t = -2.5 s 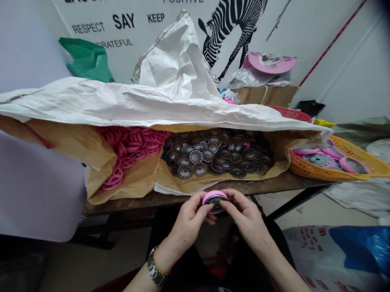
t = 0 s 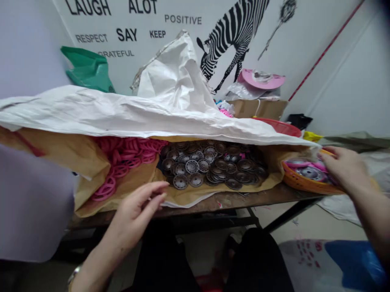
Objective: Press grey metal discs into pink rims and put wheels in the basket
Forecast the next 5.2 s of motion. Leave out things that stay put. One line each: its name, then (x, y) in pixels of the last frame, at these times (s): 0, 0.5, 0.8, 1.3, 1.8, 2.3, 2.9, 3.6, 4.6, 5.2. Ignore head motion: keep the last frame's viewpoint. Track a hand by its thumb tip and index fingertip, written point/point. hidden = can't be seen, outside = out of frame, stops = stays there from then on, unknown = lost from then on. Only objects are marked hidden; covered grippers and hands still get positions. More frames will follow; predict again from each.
pink plastic wheel rim: hidden hidden hidden (155, 162) (172, 183) (193, 196) (208, 210) (211, 218) (332, 154) hidden
grey metal disc: (196, 179) (196, 179) (196, 179) (196, 179) (199, 179) (206, 193) (208, 215) (211, 221) (332, 154) hidden
right hand: (316, 152)/(319, 150) (273, 197)/(265, 190) (239, 207)/(230, 204) (195, 182)/(197, 175) (198, 177)/(199, 173) (210, 188)/(213, 193) (210, 211)/(212, 208) (213, 217)/(214, 217) (333, 155)/(340, 153) (292, 183)/(288, 173)

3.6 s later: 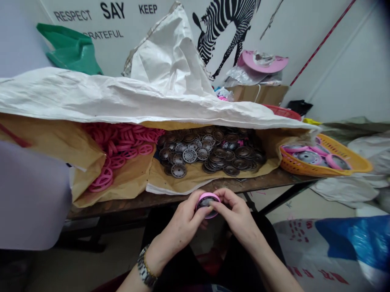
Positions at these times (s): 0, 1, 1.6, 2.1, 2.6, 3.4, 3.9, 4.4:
pink plastic wheel rim: (208, 203) (329, 138) hidden hidden hidden hidden hidden hidden
grey metal disc: (208, 206) (328, 137) hidden hidden hidden hidden hidden hidden
pink plastic wheel rim: hidden hidden hidden (147, 147) (152, 176) (183, 184) (199, 194) (202, 199)
grey metal disc: (178, 170) (178, 170) (178, 170) (178, 170) (178, 172) (209, 183) (208, 197) (211, 203)
left hand: (211, 206)/(214, 200) (179, 186)/(183, 179) unknown
right hand: (210, 202)/(211, 202) (330, 139)/(336, 137) (288, 167)/(284, 158) (222, 190)/(216, 189) (176, 173)/(183, 169) (214, 179)/(215, 183) (214, 192)/(218, 197) (215, 197)/(220, 202)

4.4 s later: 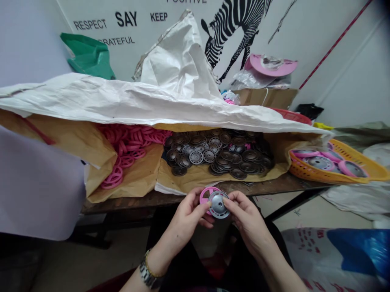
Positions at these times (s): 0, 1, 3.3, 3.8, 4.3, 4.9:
pink plastic wheel rim: (210, 200) (224, 209) hidden hidden hidden (342, 157)
grey metal disc: (219, 204) (223, 217) hidden hidden hidden (342, 155)
grey metal disc: hidden hidden hidden hidden (252, 159) (222, 202)
left hand: (212, 201)/(210, 192) (221, 209)/(221, 217) unknown
right hand: (224, 198)/(228, 203) (224, 212)/(223, 215) (301, 153)/(296, 145) (256, 154)/(247, 151) (253, 161)/(243, 159) (227, 205)/(223, 205)

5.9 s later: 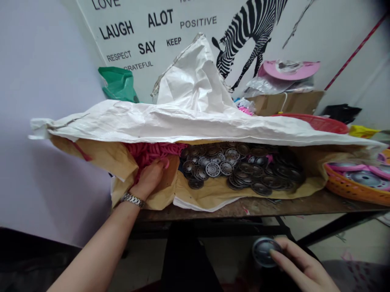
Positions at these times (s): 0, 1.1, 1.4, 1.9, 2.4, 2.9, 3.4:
grey metal disc: hidden (231, 195) (232, 208) (234, 223) (241, 221) (245, 222) (242, 224)
pink plastic wheel rim: (163, 163) (214, 187) (220, 196) (230, 209) (232, 209) (243, 219) (241, 221)
left hand: (164, 167)/(167, 165) (216, 194)/(215, 189) (223, 194)/(223, 197) (227, 202)/(225, 206) (229, 206)/(226, 209) (241, 219)/(238, 220) (242, 224)/(241, 219)

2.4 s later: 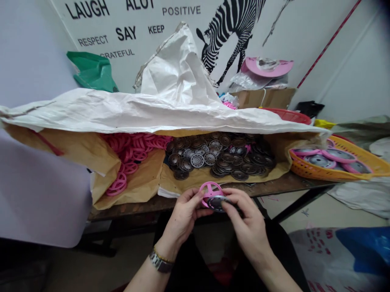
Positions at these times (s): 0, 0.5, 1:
pink plastic wheel rim: (211, 194) (220, 202) (219, 204)
left hand: (207, 191)/(206, 195) (218, 202)/(217, 204) (220, 206)/(219, 203)
right hand: (225, 203)/(221, 203) (225, 198)/(223, 193) (224, 206)/(219, 201)

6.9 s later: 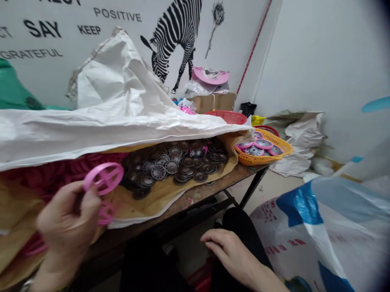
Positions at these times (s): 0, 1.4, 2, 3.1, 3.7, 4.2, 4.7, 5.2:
pink plastic wheel rim: hidden (179, 207) (201, 234) (190, 234) (195, 236) (190, 229) (187, 219) (197, 224)
grey metal disc: hidden hidden hidden hidden hidden (215, 151) (203, 206) (199, 227)
right hand: (208, 242)/(199, 246) (204, 216)/(198, 212) (212, 229)/(201, 228) (210, 159)/(215, 158) (210, 155)/(213, 156) (215, 153)/(214, 153) (205, 204)/(202, 205) (202, 223)/(199, 216)

